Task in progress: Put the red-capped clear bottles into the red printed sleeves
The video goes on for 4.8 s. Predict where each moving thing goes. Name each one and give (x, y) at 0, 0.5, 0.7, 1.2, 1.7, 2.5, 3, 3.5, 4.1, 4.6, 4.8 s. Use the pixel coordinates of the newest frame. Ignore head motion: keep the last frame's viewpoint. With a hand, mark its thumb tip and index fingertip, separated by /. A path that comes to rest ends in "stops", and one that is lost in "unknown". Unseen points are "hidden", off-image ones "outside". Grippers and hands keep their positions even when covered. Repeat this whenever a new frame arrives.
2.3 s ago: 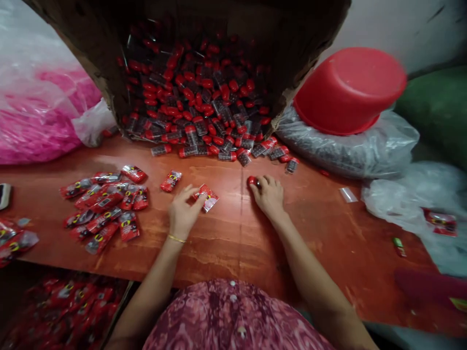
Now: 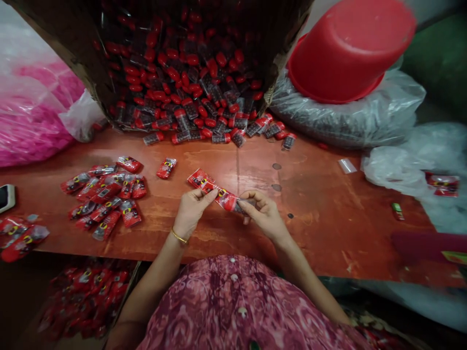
red printed sleeve: (217, 193) (215, 179) (213, 180) (213, 183) (207, 187) (162, 188) (136, 189) (154, 206) stops
red-capped clear bottle: (235, 204) (231, 188) (228, 187) (224, 189) (213, 189) hidden hidden hidden hidden hidden hidden
red printed sleeve: hidden hidden hidden hidden hidden (200, 183) (200, 183) (214, 189) (215, 191) (217, 190) (222, 192)
bottle in red printed sleeve: (166, 168) (166, 168) (166, 168) (166, 168) (166, 168) (143, 179) (127, 187) (135, 190) hidden hidden hidden
bunch of red-capped clear bottles: hidden hidden hidden hidden hidden (208, 110) (237, 151) (254, 163) stops
left hand: (220, 190)/(218, 191) (228, 189)/(223, 185) (223, 184)/(222, 185) (224, 185)/(219, 185) (210, 182)/(211, 184) (188, 173)/(178, 161) (179, 190)/(175, 185) (213, 190)/(204, 180) (208, 189)/(207, 182) (221, 186)/(219, 182) (227, 189)/(225, 191)
right hand: (238, 203)/(240, 201) (231, 190)/(234, 187) (228, 189)/(231, 187) (225, 193)/(226, 189) (209, 192)/(223, 191) (187, 108)/(195, 90) (218, 148)/(218, 130) (230, 164)/(232, 142) (219, 197)/(222, 187) (227, 189)/(222, 197) (231, 190)/(230, 202)

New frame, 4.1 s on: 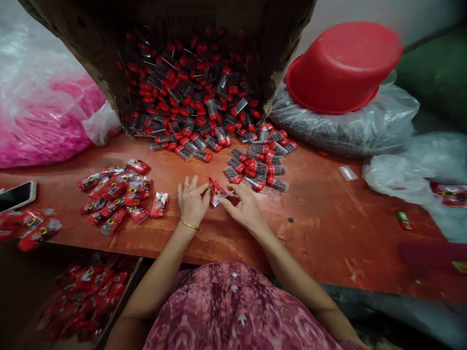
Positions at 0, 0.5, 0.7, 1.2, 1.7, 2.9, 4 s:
red printed sleeve: (217, 193) (218, 190) (223, 192) (219, 186) (222, 188) (221, 181) (219, 203)
red-capped clear bottle: (253, 183) (253, 183) (253, 183) (258, 173) (257, 195) (230, 196) (225, 205)
left hand: (210, 190)/(210, 184) (221, 185)/(220, 183) (227, 188)/(225, 191) (223, 181)/(220, 184) (223, 182)/(223, 186) (231, 189)/(227, 189) (229, 194)/(229, 198)
right hand: (220, 197)/(223, 188) (227, 189)/(222, 197) (231, 190)/(230, 202) (253, 172)/(250, 167) (261, 194)/(254, 198) (236, 198)/(230, 198) (221, 204)/(229, 210)

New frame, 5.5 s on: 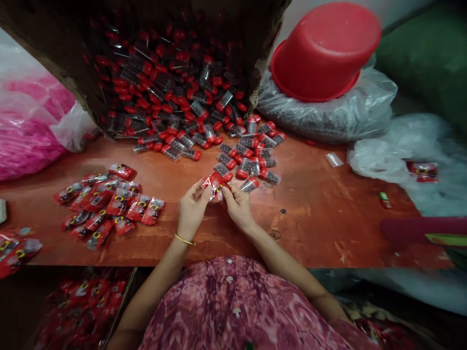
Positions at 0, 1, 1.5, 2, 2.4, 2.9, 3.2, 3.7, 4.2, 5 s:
red printed sleeve: (214, 186) (214, 191) (216, 193) (216, 195) (216, 196) (216, 197) (215, 189) (217, 186) (206, 187) (141, 196)
red-capped clear bottle: (249, 185) (250, 195) (249, 197) (239, 205) (237, 206) (236, 207) (234, 204) (230, 196) (222, 197) hidden
left hand: (213, 187)/(210, 183) (214, 187)/(213, 190) (213, 185)/(214, 190) (217, 189)/(218, 195) (216, 188)/(218, 195) (216, 190)/(219, 196) (227, 197)/(226, 194) (229, 191)/(229, 192) (220, 188)/(219, 191) (153, 184)/(169, 181)
right hand: (222, 188)/(221, 199) (247, 200)/(255, 193) (252, 207)/(246, 191) (244, 216)/(233, 206) (241, 216)/(231, 204) (240, 216)/(230, 204) (237, 213)/(230, 198) (232, 204)/(229, 188) (227, 201)/(227, 201) (243, 187)/(230, 185)

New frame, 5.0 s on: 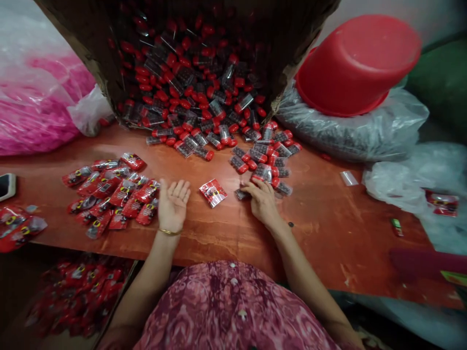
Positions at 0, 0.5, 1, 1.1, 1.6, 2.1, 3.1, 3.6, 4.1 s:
red printed sleeve: (212, 193) (214, 192) (223, 190) (223, 191) (224, 190) (227, 192) (226, 190) (223, 188) (218, 190)
red-capped clear bottle: (246, 192) (250, 192) (253, 191) (253, 191) (258, 197) (257, 209) (244, 207) (237, 201) (227, 197)
left hand: (163, 179)/(179, 177) (219, 193)/(218, 191) (222, 191)/(222, 192) (225, 192)/(223, 195) (221, 187)/(219, 190) (226, 192)/(225, 193) (233, 198)/(232, 195) (235, 194)/(231, 194) (231, 195)/(229, 196)
right hand: (252, 193)/(239, 189) (241, 198)/(238, 196) (232, 193)/(232, 204) (232, 193)/(230, 204) (249, 202)/(255, 192) (261, 211)/(258, 203) (248, 209)/(246, 202) (237, 201)/(238, 196) (226, 196)/(233, 203)

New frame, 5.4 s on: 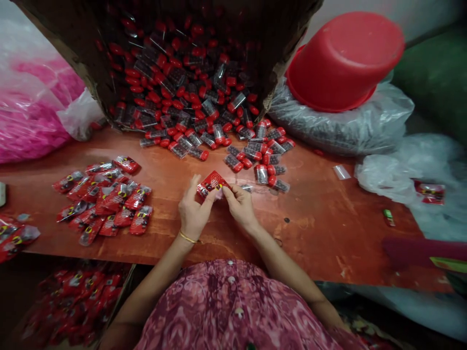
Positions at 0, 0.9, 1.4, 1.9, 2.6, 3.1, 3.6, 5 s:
red printed sleeve: (214, 185) (216, 191) (212, 190) (213, 189) (212, 189) (207, 189) (148, 192) (161, 191)
red-capped clear bottle: (243, 188) (244, 204) (233, 203) (230, 196) (227, 197) (217, 198) hidden hidden
left hand: (216, 191)/(211, 182) (215, 186)/(215, 191) (218, 187)/(217, 190) (227, 193)/(223, 191) (226, 192)/(224, 192) (220, 193)/(223, 195) (183, 182)/(187, 183) (211, 184)/(210, 188)
right hand: (222, 187)/(220, 196) (244, 205)/(245, 201) (232, 204)/(234, 204) (228, 198)/(230, 196) (222, 200)/(226, 195) (213, 199)/(223, 198) (251, 183)/(250, 174) (240, 181)/(245, 179)

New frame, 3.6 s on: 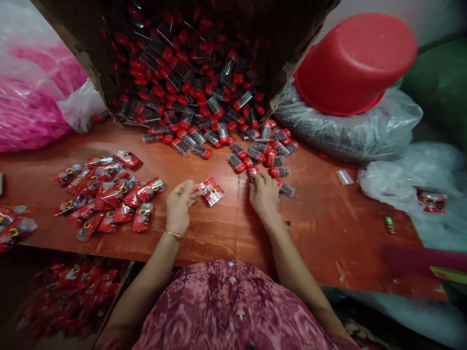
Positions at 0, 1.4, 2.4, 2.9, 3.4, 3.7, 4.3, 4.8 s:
red printed sleeve: (150, 189) (163, 188) stops
red-capped clear bottle: (253, 176) (245, 179) (241, 200) (231, 201) (231, 199) (235, 199) (240, 195) (243, 194)
left hand: (187, 180)/(190, 181) (215, 183)/(214, 187) (216, 184)/(213, 189) (216, 185)/(215, 190) (222, 188)/(219, 188) (226, 192)/(224, 190) (224, 192)/(220, 194) (216, 209)/(213, 212)
right hand: (254, 183)/(253, 174) (244, 182)/(248, 180) (245, 200)/(238, 199) (237, 209)/(227, 200) (236, 207)/(224, 202) (237, 207)/(226, 202) (242, 199)/(242, 189) (206, 199)/(198, 193)

